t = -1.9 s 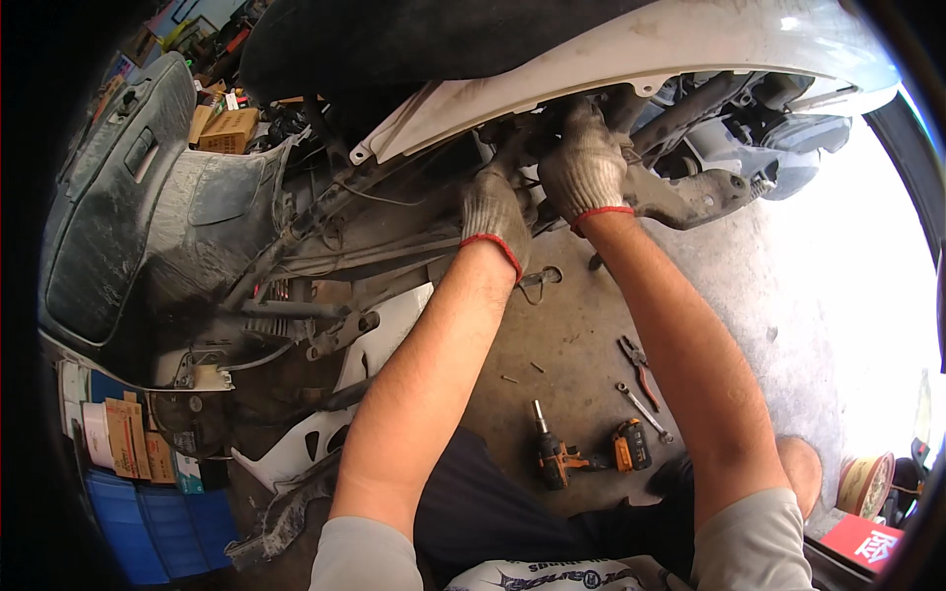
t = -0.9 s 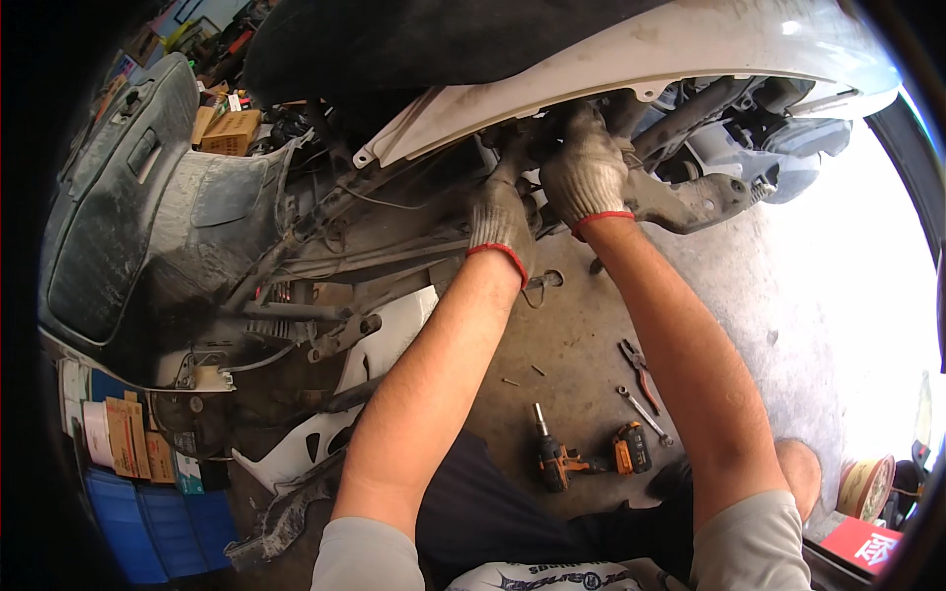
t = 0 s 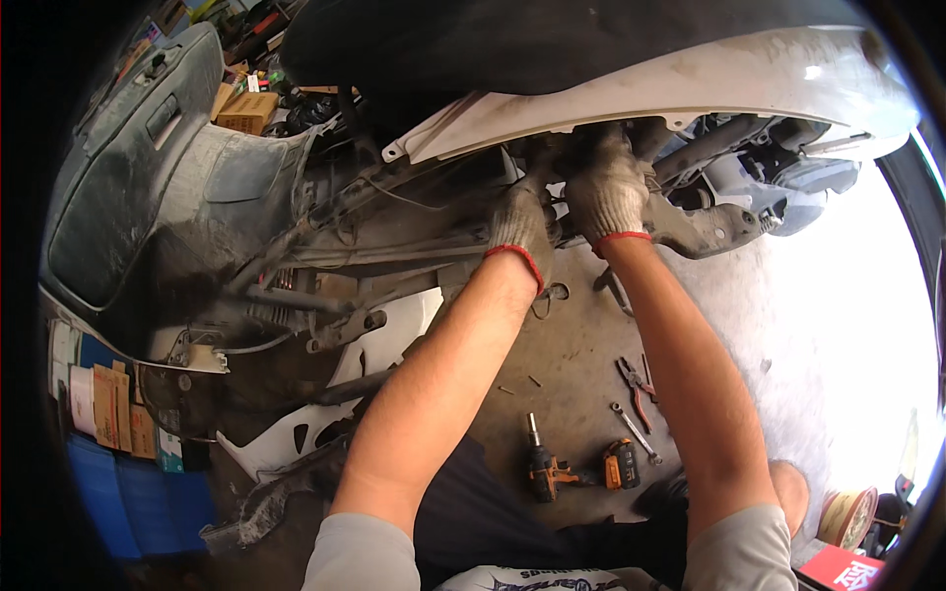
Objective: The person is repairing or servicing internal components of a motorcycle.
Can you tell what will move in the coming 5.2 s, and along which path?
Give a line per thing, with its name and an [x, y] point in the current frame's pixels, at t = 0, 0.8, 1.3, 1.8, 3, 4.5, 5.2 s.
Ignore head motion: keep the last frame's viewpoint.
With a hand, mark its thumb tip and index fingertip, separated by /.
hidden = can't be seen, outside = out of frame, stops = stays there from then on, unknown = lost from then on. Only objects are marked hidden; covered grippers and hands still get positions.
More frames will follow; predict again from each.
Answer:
left hand: [548, 155]/[559, 171] [551, 154]/[566, 161] [546, 155]/[563, 154] [549, 151]/[564, 155] [549, 157]/[566, 166] [539, 167]/[551, 172] [557, 161]/[587, 180]
right hand: [563, 156]/[596, 137] [563, 160]/[595, 134] [568, 157]/[595, 138] [568, 157]/[594, 138] [566, 171]/[590, 144] [562, 174]/[598, 153] [602, 166]/[617, 149]

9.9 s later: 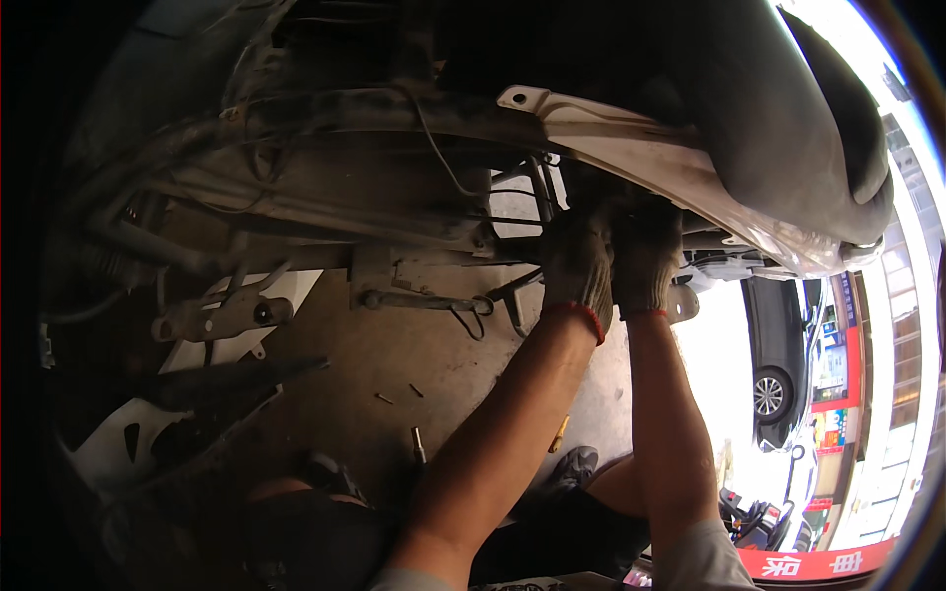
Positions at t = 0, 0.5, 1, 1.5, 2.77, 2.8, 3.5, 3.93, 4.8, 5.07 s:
small metal bolt: hidden hidden hidden hidden [429, 373] [424, 376] [416, 401] [411, 416] stops
left hand: [612, 199]/[616, 211] [593, 200]/[608, 210] [608, 199]/[611, 215] [592, 201]/[604, 214] [438, 376]/[425, 379] [419, 382]/[403, 382] [405, 370]/[392, 359] [481, 299]/[460, 312] [604, 177]/[590, 187] [597, 190]/[587, 192]
right hand: [615, 210]/[635, 204] [610, 205]/[634, 201] [613, 207]/[635, 201] [611, 207]/[635, 200] [596, 191]/[624, 186] [588, 188]/[616, 182] [590, 179]/[610, 178] [586, 181]/[603, 182] [596, 196]/[617, 187] [590, 207]/[613, 197]

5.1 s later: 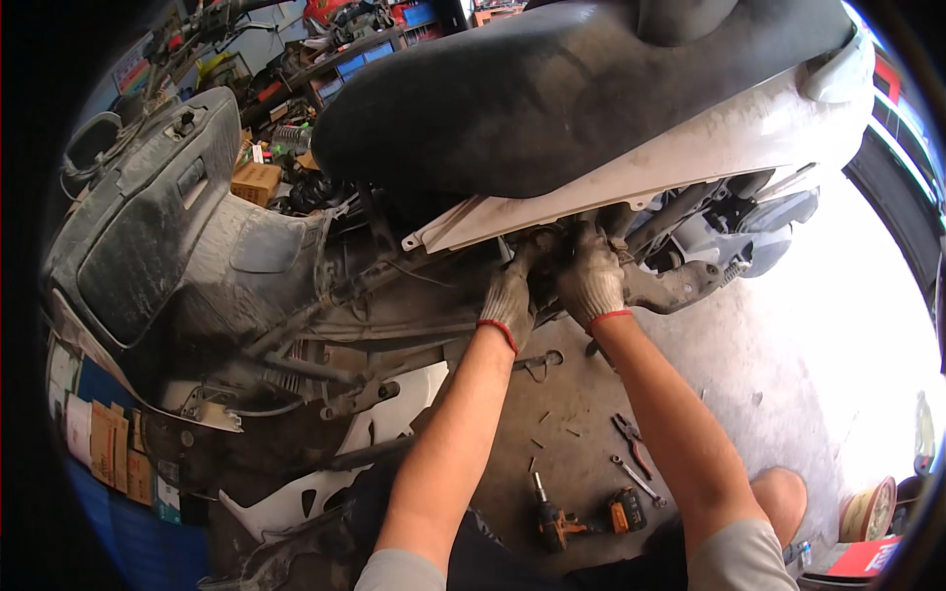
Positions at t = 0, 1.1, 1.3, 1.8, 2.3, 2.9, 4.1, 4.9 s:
round metal fuel pump: [556, 254] [530, 306] [526, 362] [525, 378] [526, 379] [529, 386] stops
left hand: [538, 239]/[550, 241] [506, 307]/[521, 289] [509, 371]/[509, 341] [517, 398]/[509, 367] [529, 398]/[501, 362] [534, 407]/[507, 365] stops
right hand: [551, 251]/[578, 230] [551, 321]/[562, 293] [538, 370]/[553, 346] [543, 386]/[552, 362] [548, 391]/[548, 365] stops

